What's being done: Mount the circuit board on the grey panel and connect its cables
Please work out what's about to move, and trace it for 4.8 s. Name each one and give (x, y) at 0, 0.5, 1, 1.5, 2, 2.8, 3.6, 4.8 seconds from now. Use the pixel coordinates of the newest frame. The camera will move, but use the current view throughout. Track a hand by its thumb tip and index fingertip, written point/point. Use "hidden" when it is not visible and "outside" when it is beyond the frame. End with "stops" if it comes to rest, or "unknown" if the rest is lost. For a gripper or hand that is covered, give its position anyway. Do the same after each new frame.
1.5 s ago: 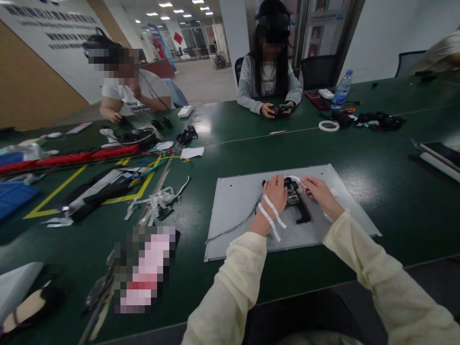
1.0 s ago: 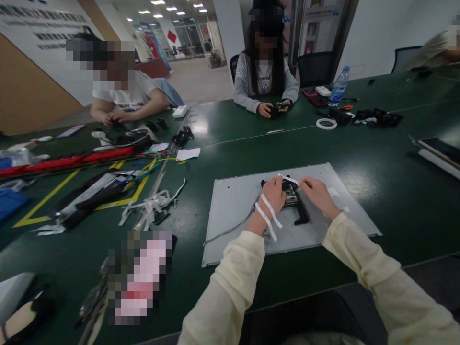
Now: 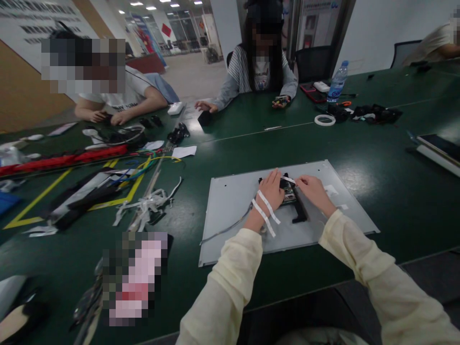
white tape strip: (268, 206) (269, 206) (269, 206) (270, 205) (267, 208) (299, 212) stops
white tape strip: (264, 218) (265, 217) (265, 216) (266, 216) (263, 220) (258, 255) (285, 286) (284, 289)
left hand: (279, 189)/(282, 173) (280, 188)/(284, 176) (280, 188)/(284, 176) (280, 188)/(282, 174) (276, 182)/(269, 160) (282, 205)/(291, 197) (305, 232)/(300, 213) (303, 236)/(303, 217)
right hand: (297, 180)/(296, 187) (298, 182)/(297, 188) (298, 188)/(303, 191) (304, 191)/(306, 192) (290, 199)/(286, 209) (311, 200)/(321, 211) (305, 206)/(312, 205) (313, 205)/(311, 200)

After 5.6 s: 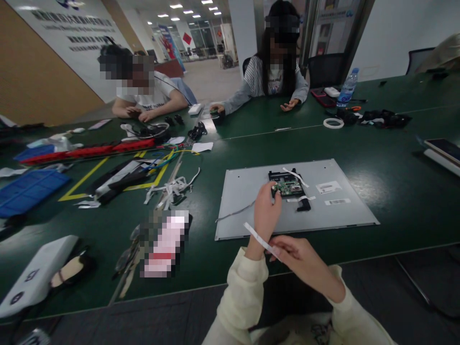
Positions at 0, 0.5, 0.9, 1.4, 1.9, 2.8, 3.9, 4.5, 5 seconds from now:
white tape strip: (260, 240) (273, 208) (266, 176) (270, 170) (266, 174) (261, 183) (251, 196) stops
left hand: (277, 193)/(278, 183) (262, 205)/(257, 191) (250, 199)/(253, 192) (253, 201)/(250, 198) (249, 198)/(254, 198) (250, 203)/(251, 195) (247, 205)/(254, 195) (247, 206)/(250, 190) (247, 206)/(247, 188)
right hand: (273, 250)/(268, 252) (283, 221)/(276, 224) (272, 187)/(267, 184) (273, 184)/(270, 182) (271, 186)/(266, 186) (265, 193)/(261, 192) (255, 204)/(252, 200) (256, 205)/(251, 200) (253, 204)/(247, 198)

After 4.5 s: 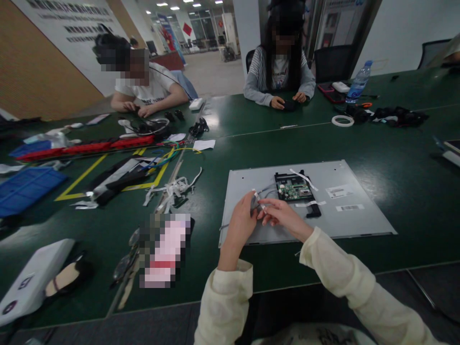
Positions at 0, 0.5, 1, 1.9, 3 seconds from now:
grey metal panel: (300, 203) (300, 203) (300, 203) (300, 203) (318, 183)
white tape strip: (259, 201) (256, 201) (257, 204) (260, 207) (276, 173)
left hand: (253, 211)/(257, 193) (254, 211)/(254, 192) (253, 212)/(258, 197) (264, 213)/(256, 192) (265, 183)/(259, 164)
right hand: (263, 210)/(258, 204) (261, 210)/(254, 203) (264, 215)/(257, 210) (320, 230)/(312, 217) (288, 203)/(281, 187)

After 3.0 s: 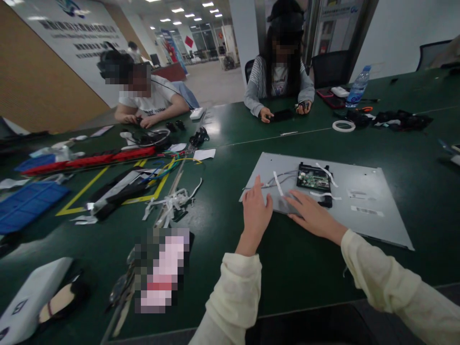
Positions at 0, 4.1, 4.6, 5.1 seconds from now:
circuit board in black frame with cables: (314, 178) hidden (322, 163) (298, 186)
grey metal panel: (323, 194) (398, 178) stops
white tape strip: (328, 172) hidden (340, 151) (308, 170)
white tape strip: (326, 196) hidden (329, 185) (313, 205)
left hand: (268, 196)/(260, 176) (279, 207)/(282, 206) (277, 205)/(280, 203) (262, 193)/(263, 183)

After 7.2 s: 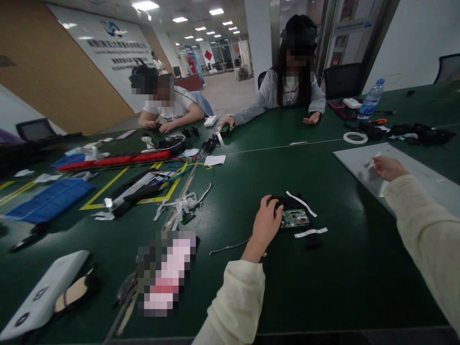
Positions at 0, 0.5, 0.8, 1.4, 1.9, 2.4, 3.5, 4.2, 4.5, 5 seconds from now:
circuit board in black frame with cables: (293, 216) (296, 216) (295, 209) (294, 215) (290, 209) (289, 204) (299, 202) (303, 209) stops
grey metal panel: (413, 187) (413, 187) (413, 187) (413, 187) (422, 201) (419, 212) (322, 235) (311, 227) stops
white tape strip: (302, 202) (302, 202) (302, 202) (302, 202) (303, 203) (306, 197) (318, 195) (318, 202) stops
white tape strip: (311, 232) (311, 232) (311, 232) (311, 232) (310, 229) (312, 225) (323, 222) (323, 227) (319, 226) (318, 225)
white tape strip: (326, 181) (285, 196) (260, 226) (269, 229) (266, 227) (264, 228) (272, 225) (285, 229) stops
left hand: (282, 207)/(281, 202) (288, 216)/(285, 203) (282, 216)/(283, 201) (286, 214)/(282, 201) (283, 208)/(280, 201) (282, 204)/(278, 197) (288, 200)/(285, 194) (296, 207)/(288, 191) (295, 207)/(285, 189) (297, 208)/(291, 192)

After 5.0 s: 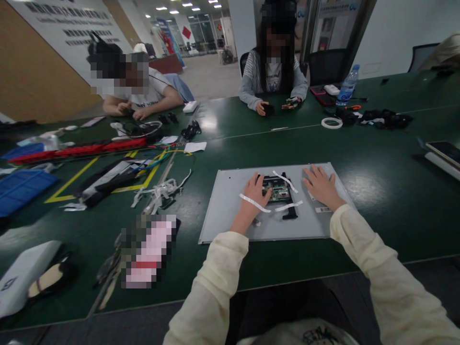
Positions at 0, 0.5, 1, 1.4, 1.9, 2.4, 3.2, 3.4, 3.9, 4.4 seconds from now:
white tape strip: (286, 181) (286, 181) (286, 181) (286, 181) (285, 177) (287, 171) (283, 177) (284, 178) stops
white tape strip: (255, 204) (250, 204) (249, 201) (267, 190) stops
left hand: (270, 189)/(265, 176) (276, 204)/(271, 180) (275, 196)/(271, 176) (277, 179)/(282, 172) (277, 181)/(280, 173) (276, 181)/(278, 169) (275, 181)/(279, 175) (275, 181)/(280, 176) (273, 182)/(280, 176) (273, 181)/(277, 169)
right hand: (306, 180)/(305, 171) (305, 180)/(305, 171) (306, 179)/(305, 170) (304, 177)/(300, 175) (293, 184)/(293, 184) (292, 178)/(293, 178) (291, 181)/(290, 174) (292, 182)/(291, 176) (291, 185)/(290, 178) (296, 188)/(294, 178)

